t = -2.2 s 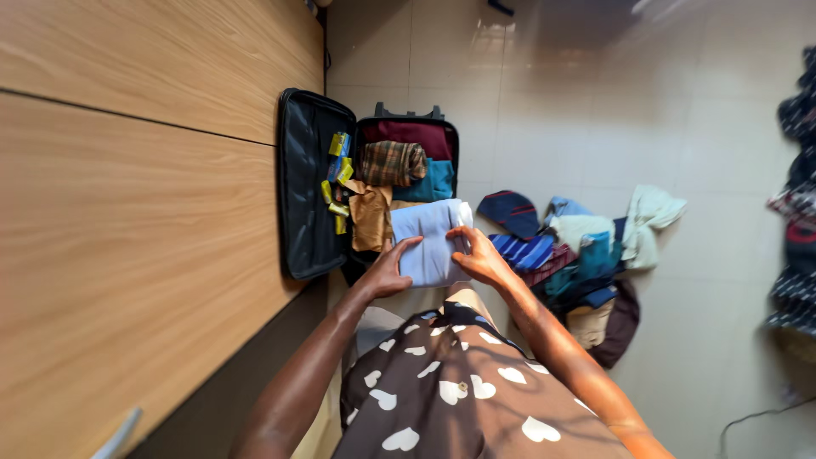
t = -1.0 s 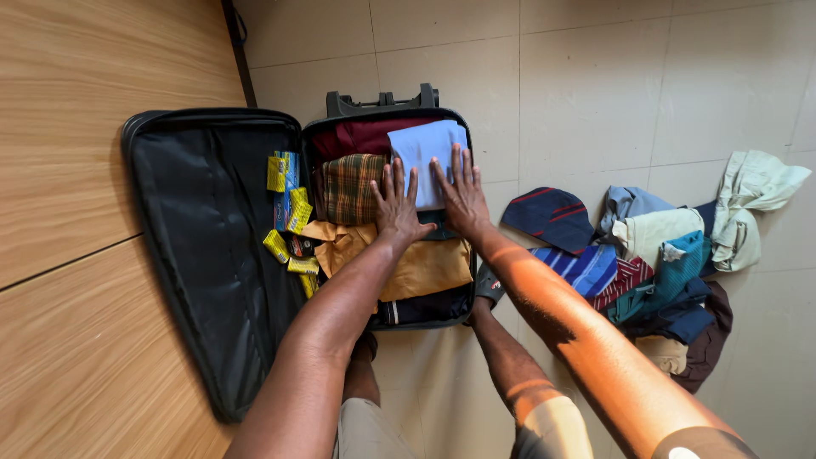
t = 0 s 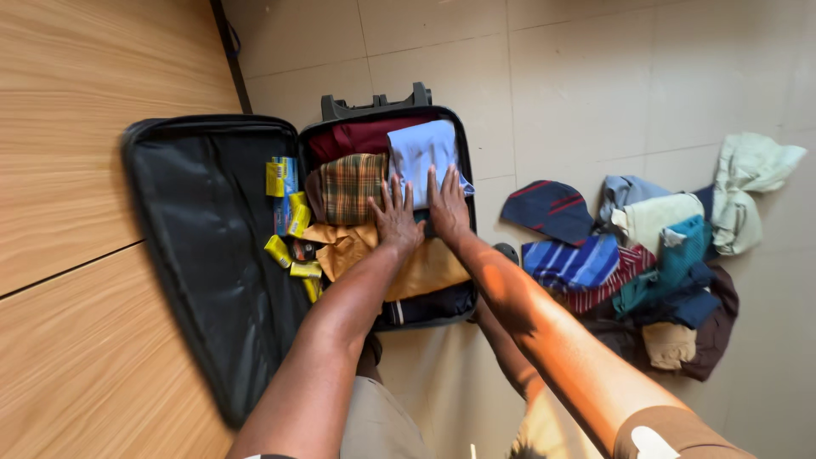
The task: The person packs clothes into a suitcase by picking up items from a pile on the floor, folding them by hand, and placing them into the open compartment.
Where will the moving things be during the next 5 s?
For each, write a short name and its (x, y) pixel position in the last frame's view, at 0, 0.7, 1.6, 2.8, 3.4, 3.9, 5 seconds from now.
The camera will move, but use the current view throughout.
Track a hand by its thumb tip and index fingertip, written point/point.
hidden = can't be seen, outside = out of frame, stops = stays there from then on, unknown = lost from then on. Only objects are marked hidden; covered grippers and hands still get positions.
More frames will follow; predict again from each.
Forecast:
left hand: (425, 220)/(408, 177) (503, 436)/(506, 371) unknown
right hand: (433, 205)/(435, 163) (560, 458)/(616, 384) unknown

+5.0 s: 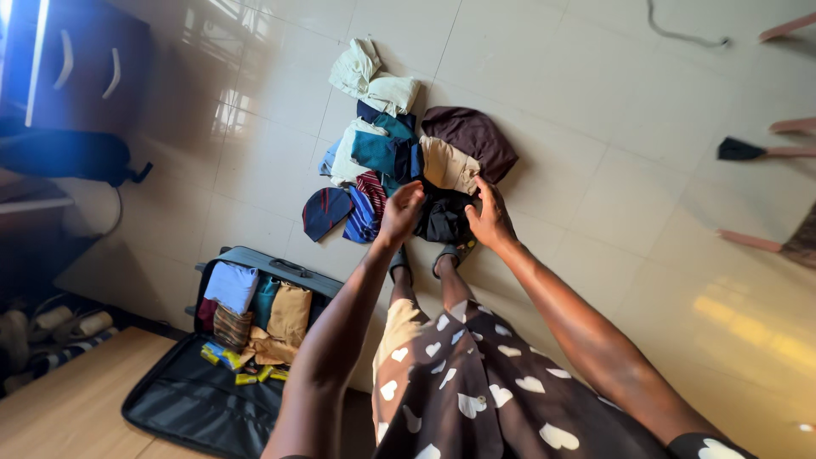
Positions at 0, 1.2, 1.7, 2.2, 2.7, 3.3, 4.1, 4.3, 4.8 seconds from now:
tan trousers: (447, 166) (451, 162) (436, 203) (404, 228) (425, 320) outside outside outside outside
left hand: (422, 191)/(422, 181) (419, 175)/(422, 175) (396, 217)/(407, 229) (373, 212)/(400, 208) (389, 383)/(398, 348) outside outside outside outside
right hand: (469, 206)/(477, 176) (435, 170)/(439, 173) (458, 207)/(456, 217) (422, 312)/(410, 298) (446, 359)/(445, 333) outside outside outside outside

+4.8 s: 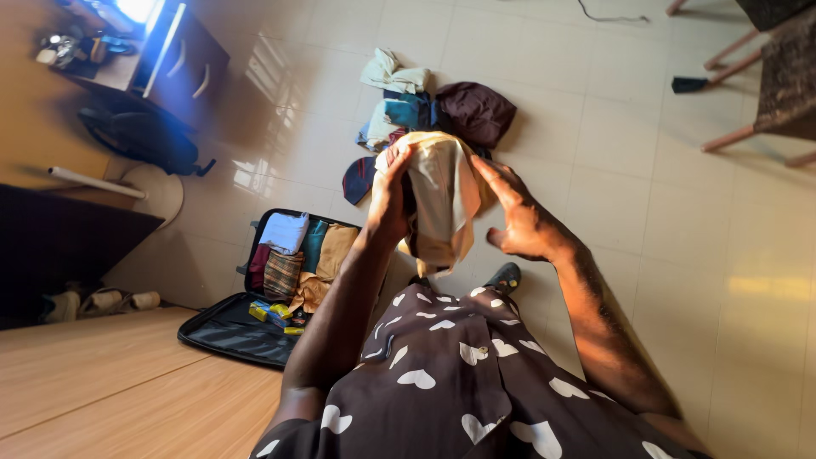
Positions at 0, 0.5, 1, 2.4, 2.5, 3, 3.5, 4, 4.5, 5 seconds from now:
tan trousers: (437, 198) (467, 197) (533, 191) (520, 142) (535, 134) (507, 174) (529, 215) (507, 198) (525, 182) (553, 227)
left hand: (409, 149)/(422, 142) (445, 180)/(473, 160) (476, 241)/(486, 190) (494, 167)/(498, 156) (506, 173)/(504, 150) (462, 191)/(467, 168) (502, 226)/(501, 191) (478, 208)/(484, 195) (486, 199)/(481, 175) (522, 209)/(517, 165)
right hand: (490, 235)/(477, 158) (522, 212)/(511, 178) (584, 147)/(562, 148) (542, 154)/(534, 160) (548, 181)/(533, 137) (576, 177)/(616, 135) (562, 193)/(568, 171) (557, 222)/(540, 187) (578, 213)/(566, 173) (626, 173)/(604, 160)

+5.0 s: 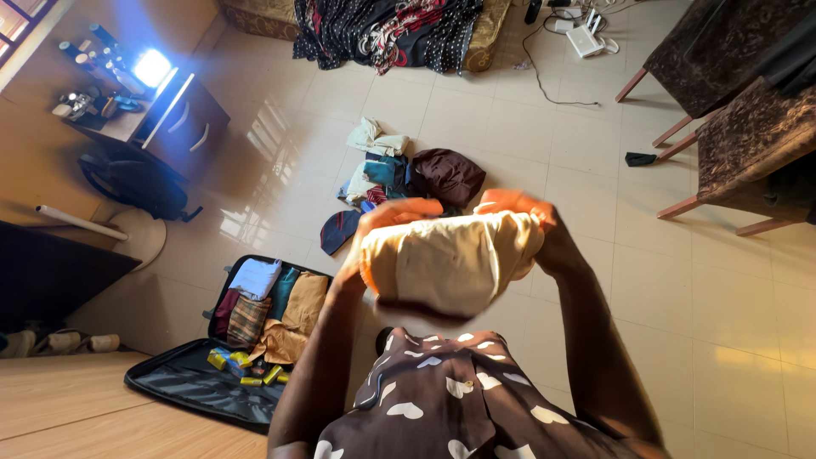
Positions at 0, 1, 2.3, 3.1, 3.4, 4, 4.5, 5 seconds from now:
tan trousers: (446, 261) (432, 239) (467, 254) (508, 223) (513, 239) (445, 151) (399, 128) (389, 110)
left hand: (414, 243)/(414, 207) (382, 210)/(385, 205) (450, 278)/(439, 244) (478, 255)/(470, 230) (464, 222)/(460, 222) (393, 172)/(393, 158) (351, 148)/(348, 139) (373, 136)/(355, 137)
right hand: (506, 216)/(490, 205) (512, 215)/(477, 212) (504, 258)/(500, 261) (545, 261)/(545, 223) (538, 209)/(531, 197) (479, 85)/(458, 82) (407, 84)/(393, 85) (377, 78)/(359, 78)

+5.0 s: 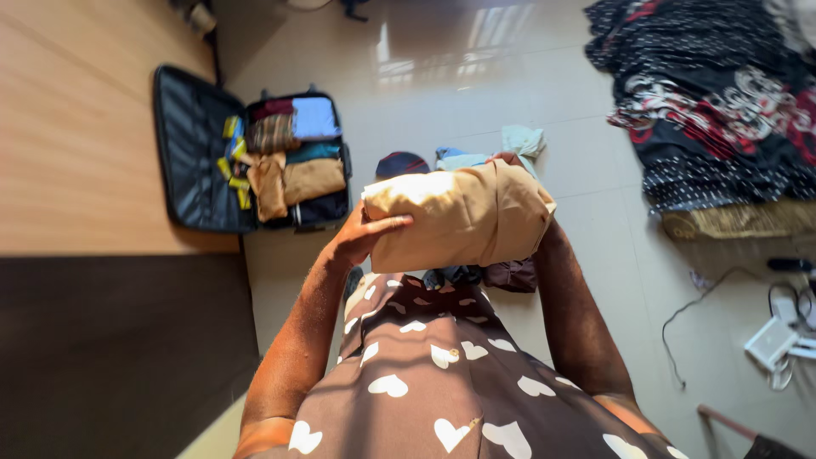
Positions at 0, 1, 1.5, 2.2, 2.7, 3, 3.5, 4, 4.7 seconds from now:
tan trousers: (459, 217) (389, 200) (307, 172) (311, 141) (294, 95) (278, 78) (275, 113) (300, 146) (303, 149)
left hand: (406, 219)/(407, 192) (325, 217)/(324, 200) (233, 175)/(243, 160) (273, 186)/(280, 175) (259, 143)/(245, 114) (248, 125)/(239, 115) (244, 135)/(245, 127) (271, 157)/(281, 150) (269, 166)/(281, 159)
right hand: (495, 181)/(489, 156) (462, 139)/(420, 129) (362, 192)/(365, 164) (354, 141)/(348, 122) (339, 115)/(335, 107) (293, 58)/(287, 46) (280, 77)/(275, 88) (300, 117)/(294, 119) (315, 121)/(306, 123)

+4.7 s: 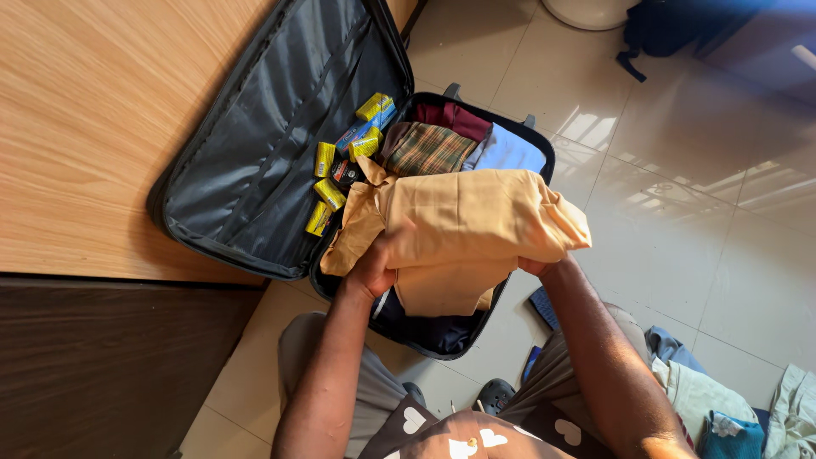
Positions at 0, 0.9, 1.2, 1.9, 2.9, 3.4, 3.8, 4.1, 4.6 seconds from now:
tan trousers: (478, 227) (462, 209) (460, 201) (468, 222) (469, 210) (469, 212) (468, 217) (466, 225) (463, 231)
left hand: (395, 220)/(422, 217) (426, 222)/(423, 191) (425, 232)/(422, 200) (408, 209)/(435, 214) (407, 229)/(425, 211) (413, 229)/(418, 210) (413, 225)/(417, 208) (415, 237)/(416, 213) (423, 217)/(425, 212)
right hand: (541, 192)/(515, 183) (523, 210)/(506, 177) (512, 211)/(505, 182) (532, 228)/(528, 196) (541, 187)/(495, 186) (540, 183)/(505, 181) (555, 172)/(507, 172) (533, 197)/(503, 201) (498, 225)/(507, 197)

